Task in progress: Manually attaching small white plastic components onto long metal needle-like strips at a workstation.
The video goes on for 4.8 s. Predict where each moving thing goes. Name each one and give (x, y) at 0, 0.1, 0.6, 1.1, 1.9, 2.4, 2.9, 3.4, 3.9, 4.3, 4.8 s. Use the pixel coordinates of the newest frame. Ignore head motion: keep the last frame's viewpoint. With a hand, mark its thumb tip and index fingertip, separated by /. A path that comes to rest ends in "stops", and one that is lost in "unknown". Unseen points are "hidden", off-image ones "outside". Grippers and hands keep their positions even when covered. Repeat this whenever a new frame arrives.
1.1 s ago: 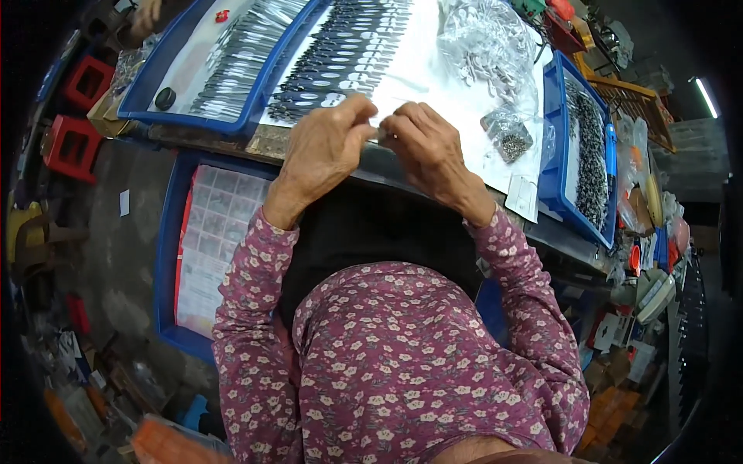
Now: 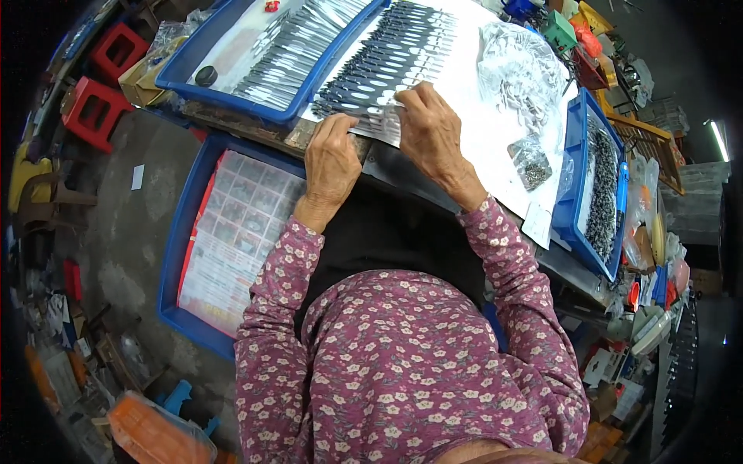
pointed silver metal strip: hidden hidden hidden hidden hidden hidden hidden (580, 108) (538, 130) (512, 148) (496, 169)
metal strip with dark end fitting: hidden hidden hidden hidden hidden hidden hidden (637, 143) (595, 137) (535, 156) (512, 170)
left hand: (346, 134)/(351, 121) (344, 132)/(350, 119) (267, 67)/(269, 61) (287, 60)/(297, 52) (342, 49)/(354, 33) (388, 8)/(389, 1) (538, 33)/(536, 23) (573, 99)/(571, 91) (537, 124)/(531, 123) (512, 138)/(512, 143) (508, 147)/(503, 150)
right hand: (403, 112)/(401, 102) (412, 117)/(411, 106) (448, 181)/(448, 175) (499, 182)/(502, 175) (630, 170)/(628, 170) (623, 158)/(626, 154) (624, 155)/(628, 151) (634, 144)/(634, 143) (593, 146)/(591, 135) (538, 158)/(530, 158) (512, 170)/(510, 159)

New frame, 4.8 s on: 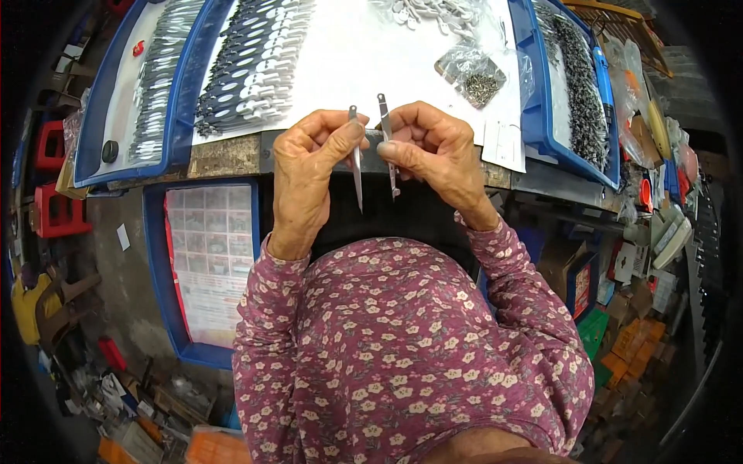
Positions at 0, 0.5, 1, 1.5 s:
pointed silver metal strip: (356, 159) (363, 167) (362, 172) (362, 174)
metal strip with dark end fitting: (388, 145) (372, 164) (369, 169) (369, 171)
left hand: (359, 122)/(364, 122) (362, 128)/(362, 130) (360, 133)/(359, 136) (359, 133)/(358, 138)
right hand: (384, 149)/(383, 128) (366, 153)/(366, 117) (362, 156)/(361, 121) (363, 156)/(359, 122)

